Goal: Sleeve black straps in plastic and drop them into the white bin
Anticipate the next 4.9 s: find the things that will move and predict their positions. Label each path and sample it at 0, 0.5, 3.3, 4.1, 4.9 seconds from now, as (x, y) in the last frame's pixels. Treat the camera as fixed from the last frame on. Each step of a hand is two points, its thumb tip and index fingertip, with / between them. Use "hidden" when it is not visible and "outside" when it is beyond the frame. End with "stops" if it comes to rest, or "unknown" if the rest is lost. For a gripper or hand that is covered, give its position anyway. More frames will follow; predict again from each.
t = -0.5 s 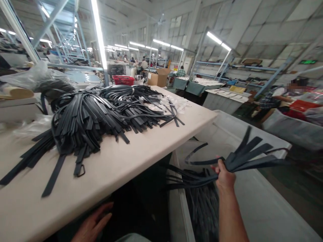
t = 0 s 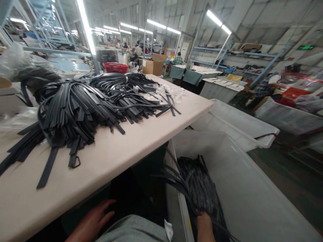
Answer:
bunch of black straps: hidden hidden (102, 144) (68, 156) (66, 158)
clear plastic sleeve: hidden hidden (37, 135) (35, 202) (48, 221)
left hand: (112, 211)/(116, 202) (113, 211)/(117, 202) outside/(0, 174) outside (56, 233)/(73, 209)

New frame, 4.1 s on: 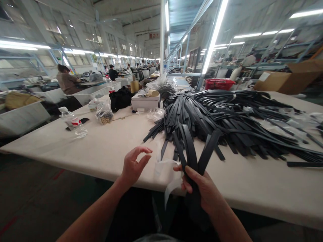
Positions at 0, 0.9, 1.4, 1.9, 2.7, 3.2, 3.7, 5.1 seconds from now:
bunch of black straps: (194, 163) (191, 162) (192, 163) (184, 175) (144, 197) (135, 196) (130, 192) (143, 185)
clear plastic sleeve: (171, 180) (169, 199) (155, 188) outside (109, 195) (114, 198) (110, 196) (126, 198)
black strap: hidden hidden hidden hidden (127, 210) (124, 202) (118, 202) (129, 200)
left hand: (151, 157)/(151, 157) (171, 214)/(175, 202) (147, 210)/(148, 220) (38, 223)/(37, 223) (112, 195)/(114, 194) (121, 199)/(124, 199) (125, 203)/(130, 204) (135, 201)/(139, 200)
right hand: (185, 165)/(175, 169) (180, 162)/(176, 164) (183, 169)/(176, 166) (173, 182)/(171, 190) (141, 219)/(150, 234) (136, 216)/(141, 224) (132, 214)/(140, 224) (142, 209)/(150, 220)

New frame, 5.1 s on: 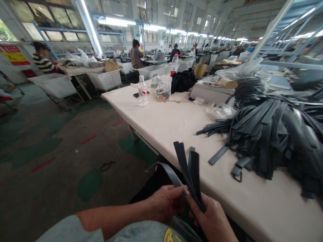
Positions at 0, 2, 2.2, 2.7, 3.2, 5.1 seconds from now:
bunch of black straps: (192, 176) (291, 225) (291, 219) outside hidden hidden
clear plastic sleeve: (172, 175) (149, 177) (161, 192) outside outside hidden
black strap: (175, 179) (151, 179) (162, 193) outside outside hidden
left hand: (180, 183)/(183, 186) (156, 154)/(160, 150) (180, 176)/(185, 174) outside/(252, 238) outside outside/(235, 241)
right hand: (188, 196)/(191, 210) (251, 216)/(227, 205) (255, 211)/(232, 190) outside/(293, 233) outside unknown

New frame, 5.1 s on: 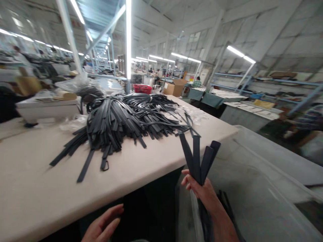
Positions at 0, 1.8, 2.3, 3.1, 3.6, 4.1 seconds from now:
bunch of black straps: (199, 165) hidden hidden (117, 163) (80, 171) (94, 156)
clear plastic sleeve: hidden (73, 121) (67, 123) (66, 174) (58, 183) (79, 203)
left hand: (118, 216)/(123, 206) (74, 128)/(72, 124) (67, 128)/(64, 128) (61, 176)/(67, 186) (45, 155)/(61, 163) (82, 202)/(91, 194)

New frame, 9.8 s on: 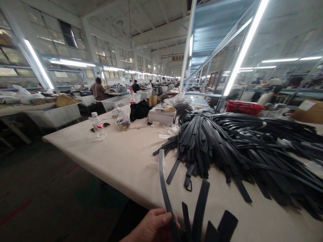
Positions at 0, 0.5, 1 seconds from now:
clear plastic sleeve: (163, 178) (104, 203) (103, 238)
black strap: (167, 198) (102, 229) outside
left hand: (174, 213)/(177, 220) outside (113, 235)/outside

